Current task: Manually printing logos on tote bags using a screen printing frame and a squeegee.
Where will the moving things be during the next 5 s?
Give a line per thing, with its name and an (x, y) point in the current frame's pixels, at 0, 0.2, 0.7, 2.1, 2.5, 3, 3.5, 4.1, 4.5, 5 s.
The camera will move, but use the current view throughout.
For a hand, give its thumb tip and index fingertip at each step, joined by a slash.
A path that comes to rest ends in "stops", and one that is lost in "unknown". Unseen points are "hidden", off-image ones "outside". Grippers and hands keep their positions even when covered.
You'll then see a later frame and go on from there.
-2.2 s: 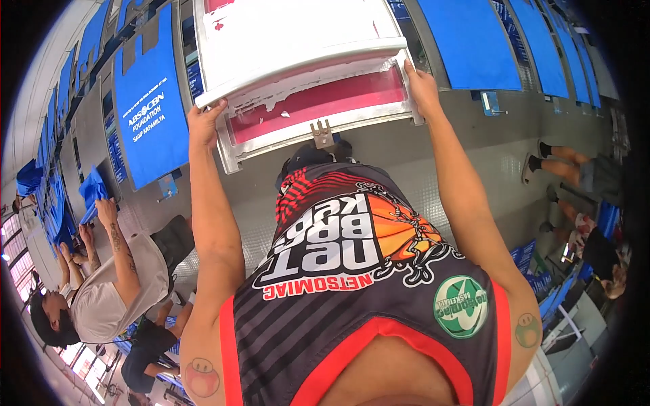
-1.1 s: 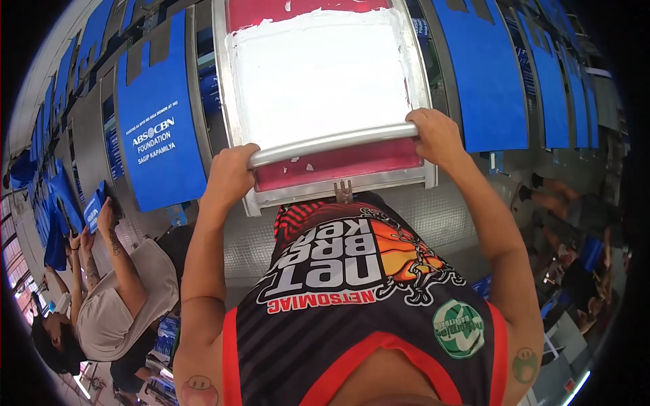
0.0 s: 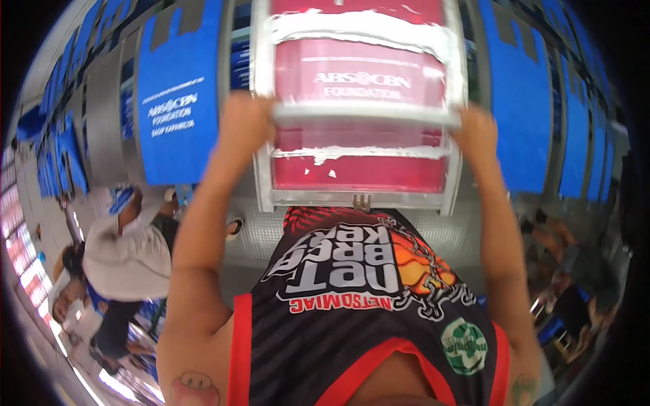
aluminum screen printing frame with red mesh: (361, 86) (361, 86) (361, 86) (359, 74) (364, 69) (464, 93) (488, 100) (482, 108) (478, 113) (478, 113)
aluminum-handled squeegee: (366, 116) (369, 118) (372, 20) (363, 134) (361, 131) (468, 147) (501, 145) (489, 141) (496, 148) (498, 155)
left hand: (269, 118)/(275, 106) (287, 128)/(291, 118) (367, 28)/(372, 12) (335, 144)/(342, 128) (267, 140)/(260, 120) (391, 134)/(385, 114) (456, 139)/(444, 123) (456, 148)/(440, 129) (412, 187)/(406, 174) (427, 183)/(419, 171)
right hand: (455, 126)/(454, 111) (459, 139)/(458, 125) (440, 87)/(452, 82) (355, 203)/(352, 204) (458, 158)/(452, 158) (527, 188)/(509, 187) (544, 179)/(531, 180) (547, 171)/(567, 162) (540, 169)/(545, 156) (541, 176)/(546, 164)

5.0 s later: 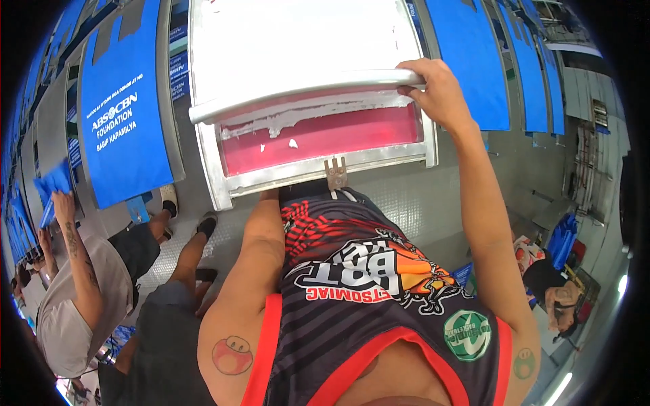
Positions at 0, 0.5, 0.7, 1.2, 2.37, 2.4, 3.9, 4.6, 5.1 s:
aluminum-handled squeegee: (309, 91) (307, 94) (304, 91) (327, 81) (307, 4) (302, 10) (314, 95) outside outside
left hand: (290, 166)/(280, 156) (295, 169)/(286, 161) (295, 186)/(284, 179) (225, 110)/(219, 81) (214, 27)/(218, 19) (214, 23)/(218, 17) (212, 115)/(222, 94) outside outside
right hand: (406, 88)/(403, 67) (404, 88)/(400, 68) (400, 85)/(396, 64) (349, 194)/(351, 187) (391, 23)/(386, 14) (386, 18)/(382, 9) (409, 93)/(404, 80) (378, 34)/(390, 34) (335, 187)/(331, 190)

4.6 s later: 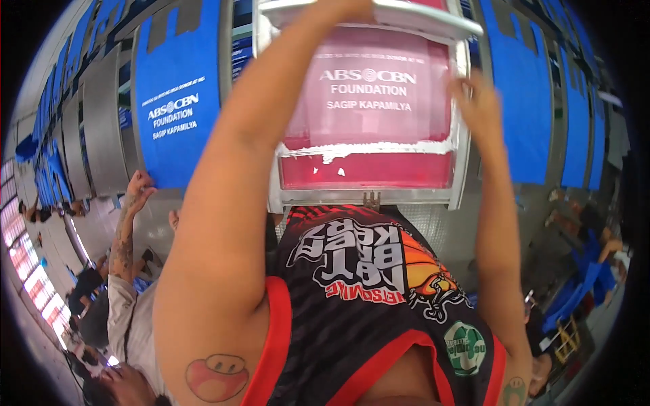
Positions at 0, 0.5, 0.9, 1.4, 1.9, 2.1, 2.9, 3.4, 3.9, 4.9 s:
aluminum screen printing frame with red mesh: (368, 85) (366, 92) (367, 84) (373, 67) (376, 76) (457, 85) (503, 110) (516, 112) stops
aluminum-handled squeegee: (376, 14) (354, 3) (369, 36) (380, 134) (376, 149) (454, 145) (507, 134) (525, 161) (515, 85) (510, 160)
left hand: (367, 11)/outside (363, 1)/outside (355, 38)/(365, 24) (314, 140)/(317, 120) (274, 166)/(258, 131) (363, 138)/(349, 101) (463, 130)/(453, 113) (471, 153)/(478, 131) (482, 72)/(485, 69) (466, 156)/(475, 142)
right hand: (443, 84)/(455, 82) (373, 219)/(369, 218) (369, 206)/(367, 208) (379, 209)/(382, 213) (477, 161)/(464, 165) (520, 176)/(505, 175) (546, 153)/(536, 155) (558, 159)/(569, 148) (547, 111)/(545, 98) (542, 165)/(540, 157)

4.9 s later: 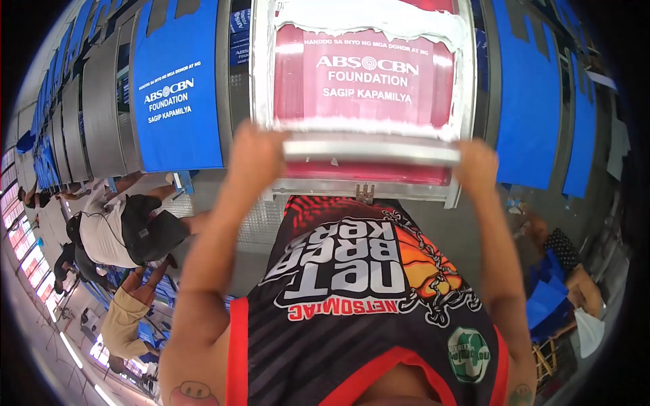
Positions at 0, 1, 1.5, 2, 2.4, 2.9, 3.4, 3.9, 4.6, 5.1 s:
aluminum screen printing frame with red mesh: (366, 76) (366, 76) (367, 84) (369, 83) (372, 72) (375, 59) (506, 106) (521, 112) (527, 119) (527, 119)
aluminum-handled squeegee: (370, 149) (381, 6) outside (377, 2) (373, 160) (361, 123) (493, 141) (517, 135) (507, 143) (532, 85)
left hand: (274, 150)/(287, 132) outside outside (363, 2)/outside (354, 151)/(367, 142) (261, 129)/(252, 106) (419, 119)/(409, 93) (474, 126)/(463, 107) (468, 134)/(462, 110) (493, 65)/(500, 59)
right hand: (458, 157)/(454, 144) (462, 31)/(469, 17) (362, 203)/(357, 210) (363, 200)/(360, 199) (360, 192)/(357, 192) (470, 144)/(449, 141) (539, 180)/(523, 177) (552, 161)/(541, 161) (553, 167)/(560, 160) (558, 111)/(559, 101)

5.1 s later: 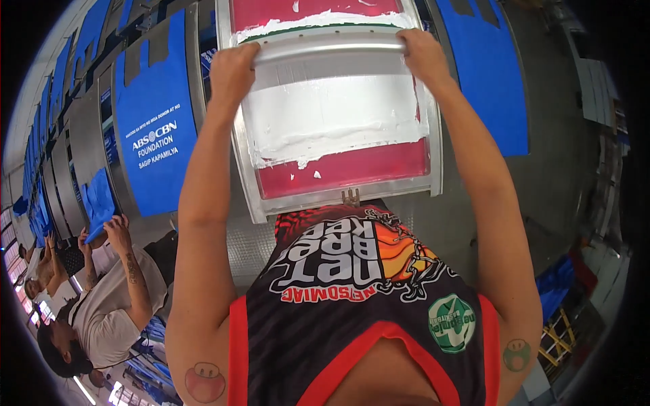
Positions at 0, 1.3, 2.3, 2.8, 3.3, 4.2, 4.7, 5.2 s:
aluminum screen printing frame with red mesh: (335, 86) (335, 86) (335, 86) (338, 102) (329, 99) (343, 84) (461, 89) (447, 95)
aluminum-handled squeegee: (327, 46) (336, 81) (318, 23) (304, 16) (320, 67) (339, 139) (459, 115) (450, 111)
left hand: (250, 65)/(257, 52) (253, 95)/(255, 89) (308, 30)/(301, 14) (302, 13)/outside (302, 75)/(306, 58) (248, 162)/(230, 133) (398, 108)/(386, 94) (393, 110)/(377, 98)
right hand: (408, 51)/(401, 37) (418, 84)/(417, 68) (383, 87)/(394, 90) (351, 212)/(348, 214) (342, 202)/(340, 204) (438, 144)/(430, 150) (512, 141)/(498, 143) (503, 127)/(492, 130)

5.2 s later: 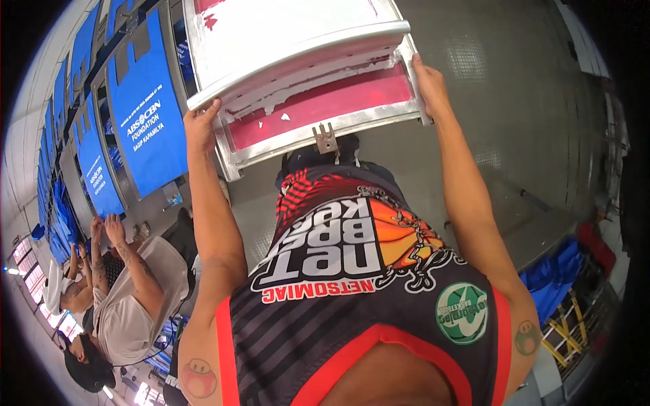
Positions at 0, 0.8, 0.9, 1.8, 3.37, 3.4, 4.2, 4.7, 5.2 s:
aluminum screen printing frame with red mesh: (303, 49) (297, 41) (297, 41) (297, 41) (302, 55) (304, 52) (305, 45) (302, 38) (363, 32)
aluminum-handled squeegee: (303, 66) (285, 9) (290, 14) (305, 74) outside outside (331, 109) (310, 83) (383, 82)
left hand: (218, 100)/(210, 94) (204, 42)/(206, 29) (217, 46)/(223, 35) (221, 107)/(227, 89) outside outside (301, 118)/(315, 97) (227, 118)/(215, 107) (290, 106)/(267, 83)
right hand: (415, 57)/(411, 68) outside outside (406, 55)/(397, 44) (338, 163)/(342, 170) (339, 163)/(342, 170) (333, 156)/(334, 163) (431, 70)/(431, 80) (488, 93)/(474, 108)

